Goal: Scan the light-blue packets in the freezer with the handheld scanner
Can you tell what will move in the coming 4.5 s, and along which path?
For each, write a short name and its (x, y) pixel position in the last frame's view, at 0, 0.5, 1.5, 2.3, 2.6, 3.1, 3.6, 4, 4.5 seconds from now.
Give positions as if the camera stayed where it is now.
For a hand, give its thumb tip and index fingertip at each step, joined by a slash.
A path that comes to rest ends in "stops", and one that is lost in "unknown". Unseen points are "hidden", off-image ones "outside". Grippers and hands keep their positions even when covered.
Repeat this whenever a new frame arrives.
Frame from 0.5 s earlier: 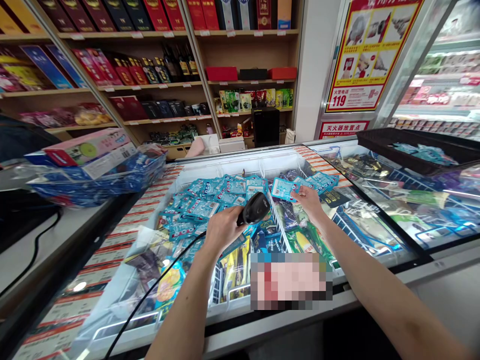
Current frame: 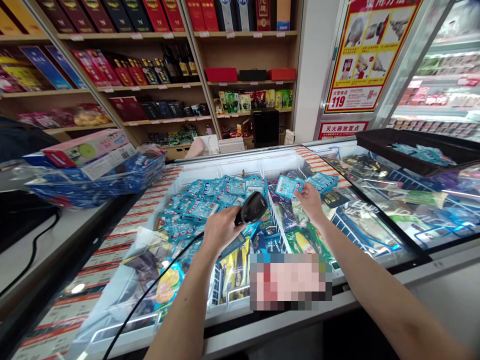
black handheld barcode scanner: (253, 207) (241, 202) (229, 198) (240, 202) (245, 203) (250, 206) stops
light-blue packet: (287, 187) (301, 186) (304, 184) (304, 184) hidden hidden hidden hidden hidden
light-blue packet: hidden (254, 194) (252, 193) (276, 193) (285, 186) (281, 189) stops
left hand: (243, 221)/(242, 213) (235, 216)/(231, 208) (225, 213)/(219, 208) (233, 216)/(230, 208) (237, 217)/(235, 208) (240, 219)/(239, 209) stops
right hand: (295, 191)/(297, 190) (304, 192)/(307, 184) (259, 212)/(252, 202) (279, 202)/(286, 193) (290, 194)/(293, 186) stops

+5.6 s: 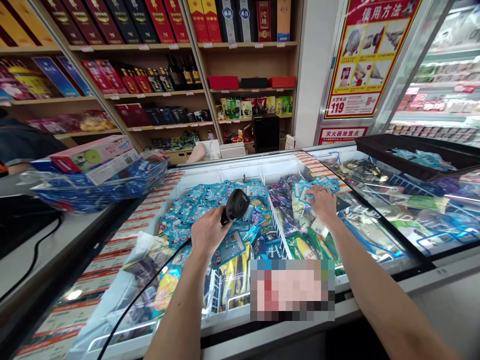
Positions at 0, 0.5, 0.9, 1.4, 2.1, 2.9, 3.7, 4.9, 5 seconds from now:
black handheld barcode scanner: (236, 205) (233, 203) (228, 203) (228, 202) (234, 204) (249, 210) (253, 212) stops
light-blue packet: (305, 191) (302, 191) (315, 201) stops
light-blue packet: hidden hidden (254, 191) (259, 198) (271, 203) (276, 199) stops
left hand: (230, 219)/(225, 213) (228, 218)/(222, 212) (224, 217)/(218, 211) (224, 217)/(218, 210) (228, 219)/(223, 213) (240, 224)/(238, 217) (244, 226)/(242, 219) stops
right hand: (312, 199)/(308, 194) (308, 196)/(301, 190) (278, 206)/(272, 196) (265, 206)/(265, 206) (271, 213)/(277, 198) (282, 203)/(281, 195) stops

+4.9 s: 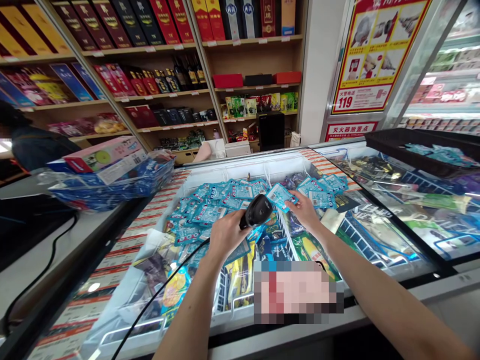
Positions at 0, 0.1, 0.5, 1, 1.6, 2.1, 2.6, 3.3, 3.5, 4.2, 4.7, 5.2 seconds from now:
black handheld barcode scanner: (257, 210) (258, 210) (258, 210) (259, 210) (262, 206) (250, 202) (230, 205) (229, 206) (230, 207) (239, 210) (246, 213) (251, 215)
light-blue packet: (281, 197) (282, 196) (284, 194) (284, 194) (284, 193) (291, 190) (300, 195) (303, 193) (303, 193) hidden hidden hidden
light-blue packet: hidden hidden hidden hidden hidden hidden (249, 213) (251, 214) (270, 210) (281, 198) (278, 198) (277, 199)
left hand: (248, 225)/(248, 217) (248, 224)/(248, 217) (249, 225)/(247, 217) (250, 224)/(248, 217) (253, 219)/(253, 210) (241, 217)/(239, 209) (223, 221)/(220, 213) (222, 222)/(219, 213) (223, 222)/(220, 213) (230, 225)/(229, 213) (237, 227)/(236, 217) (240, 229)/(241, 220)
right hand: (288, 201)/(287, 193) (289, 200)/(288, 192) (291, 198)/(291, 189) (290, 199)/(290, 189) (290, 198)/(290, 188) (298, 195)/(298, 183) (291, 204)/(288, 197) (261, 230)/(254, 226) (273, 213)/(273, 211) (288, 204)/(287, 192) (287, 204)/(289, 195) (286, 205)/(286, 196)

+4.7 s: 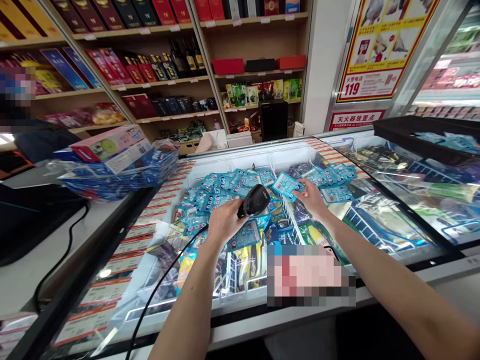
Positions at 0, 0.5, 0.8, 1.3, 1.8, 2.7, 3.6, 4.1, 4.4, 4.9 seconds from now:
black handheld barcode scanner: (255, 200) (261, 202) (261, 202) (254, 200) (245, 195) (237, 193) (258, 201) (261, 203) (262, 203) (257, 201)
light-blue packet: (287, 186) (285, 187) (285, 187) (293, 183) (310, 183) (311, 182) hidden hidden hidden hidden
light-blue packet: hidden hidden hidden hidden hidden (286, 203) (288, 190) (286, 189) (286, 189) (291, 185)
left hand: (247, 213)/(245, 203) (251, 215)/(251, 207) (251, 215)/(250, 208) (244, 213)/(244, 203) (238, 211)/(234, 201) (234, 208)/(228, 199) (251, 215)/(248, 207) (252, 216)/(250, 208) (253, 217)/(252, 208) (249, 215)/(247, 207)
right hand: (295, 192)/(297, 183) (294, 192)/(294, 183) (294, 192)/(294, 184) (301, 188)/(301, 176) (301, 191)/(300, 192) (286, 201)/(287, 194) (296, 193)/(293, 181) (295, 191)/(293, 182) (294, 192)/(292, 182) (301, 187)/(299, 176)

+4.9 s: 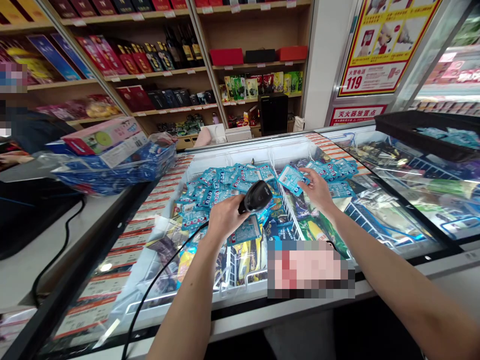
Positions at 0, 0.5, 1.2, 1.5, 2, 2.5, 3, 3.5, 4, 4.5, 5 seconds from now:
black handheld barcode scanner: (257, 196) (243, 188) (233, 185) (234, 186) (238, 188) (252, 193) (263, 200) (263, 201) (261, 200) (247, 192) (236, 188)
light-blue packet: (292, 180) (310, 178) (314, 177) (314, 177) (314, 177) hidden hidden hidden hidden hidden hidden
light-blue packet: hidden hidden (258, 214) (262, 219) (281, 214) (290, 188) (288, 187) (287, 187) (289, 184) (315, 174) (317, 173)
left hand: (248, 210)/(246, 202) (238, 203)/(233, 196) (232, 200)/(223, 196) (232, 201)/(224, 197) (236, 202)/(229, 197) (246, 208)/(242, 201) (254, 213)/(251, 208) (254, 214)/(253, 205) (253, 213)/(251, 206) (242, 207)/(237, 199) (233, 202)/(226, 197)
right hand: (301, 182)/(300, 171) (309, 180)/(309, 174) (278, 217)/(266, 214) (273, 234)/(262, 232) (284, 224)/(279, 200) (294, 191)/(297, 173) (294, 189)/(293, 180) (293, 189)/(292, 180) (296, 187)/(295, 176) (314, 177)/(321, 168) (319, 180)/(319, 169)

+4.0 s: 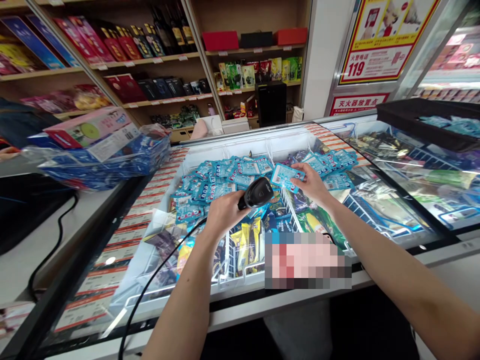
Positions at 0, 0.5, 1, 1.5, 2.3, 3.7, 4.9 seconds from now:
black handheld barcode scanner: (257, 193) (243, 185) (231, 181) (230, 181) (234, 183) (268, 183) (253, 183)
light-blue packet: (287, 177) (313, 166) (315, 165) (317, 165) (317, 165) hidden hidden
light-blue packet: hidden hidden hidden (257, 164) (277, 177) (292, 170) (302, 167)
left hand: (250, 207)/(247, 200) (238, 201)/(233, 193) (228, 196)/(221, 190) (227, 196)/(221, 190) (228, 197)/(224, 191) (262, 197)/(257, 192) (247, 197)/(242, 192)
right hand: (293, 179)/(293, 168) (312, 169)/(319, 160) (317, 172)/(317, 161) (268, 183)/(265, 168) (277, 181)/(283, 166) (297, 174)/(302, 170) (312, 170)/(312, 159)

